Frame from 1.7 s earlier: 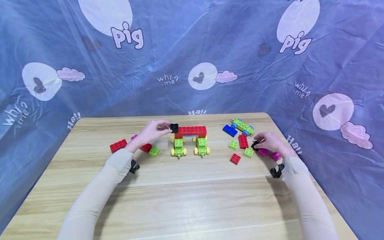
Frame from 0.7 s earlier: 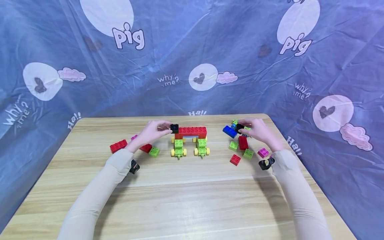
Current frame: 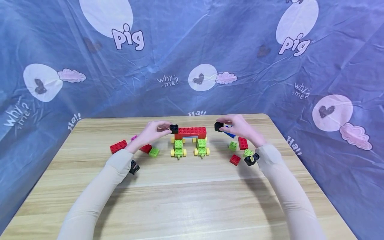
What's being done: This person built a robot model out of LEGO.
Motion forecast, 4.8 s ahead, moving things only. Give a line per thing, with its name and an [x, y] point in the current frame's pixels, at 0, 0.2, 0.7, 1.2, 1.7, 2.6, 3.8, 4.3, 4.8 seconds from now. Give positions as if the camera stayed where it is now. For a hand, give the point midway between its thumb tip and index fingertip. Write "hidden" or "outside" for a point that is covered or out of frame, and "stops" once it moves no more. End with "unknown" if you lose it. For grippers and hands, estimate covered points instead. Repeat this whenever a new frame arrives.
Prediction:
black square brick: [219, 127] [215, 127] [208, 127] stops
right hand: [223, 126] [218, 126] [212, 126] [211, 127] stops

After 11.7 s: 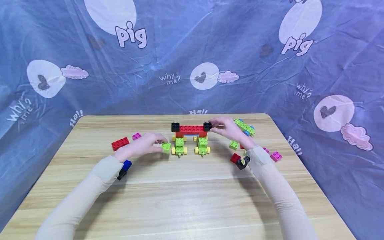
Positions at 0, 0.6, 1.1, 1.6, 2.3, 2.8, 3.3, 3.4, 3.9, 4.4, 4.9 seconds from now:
lime green square brick: [166, 147] [179, 128] [185, 124] [189, 126] stops
left hand: [169, 148] [181, 129] [189, 124] [192, 125] stops

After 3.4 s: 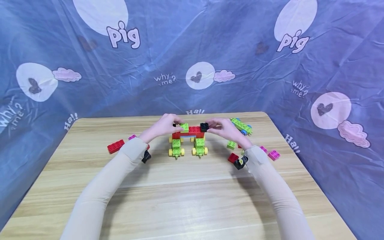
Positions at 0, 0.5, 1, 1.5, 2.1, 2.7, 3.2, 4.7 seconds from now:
lime green square brick: [231, 145] [231, 145] [231, 145] [231, 145] [231, 145] [231, 145] [227, 145] [222, 129]
right hand: [210, 127] [210, 127] [210, 127] [210, 127] [217, 126] [231, 137] [230, 142] [227, 130]

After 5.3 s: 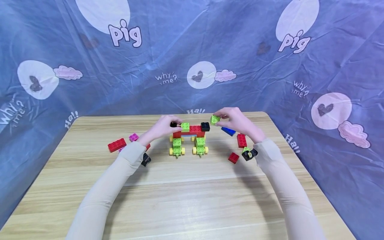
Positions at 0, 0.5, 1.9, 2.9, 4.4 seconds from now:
lime green square brick: [215, 120] [205, 121] [193, 126] stops
right hand: [219, 120] [208, 121] [195, 126] stops

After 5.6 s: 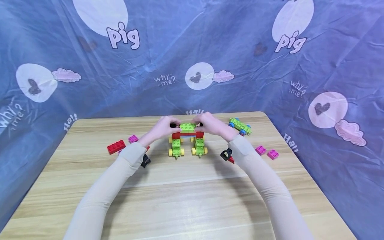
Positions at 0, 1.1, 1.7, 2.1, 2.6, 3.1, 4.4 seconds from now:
left hand: [185, 127] [185, 126] [184, 127] [184, 126] [177, 125] [162, 131] [127, 168]
right hand: [196, 129] [196, 127] [195, 127] [199, 127] [205, 126] [206, 126] [208, 125]

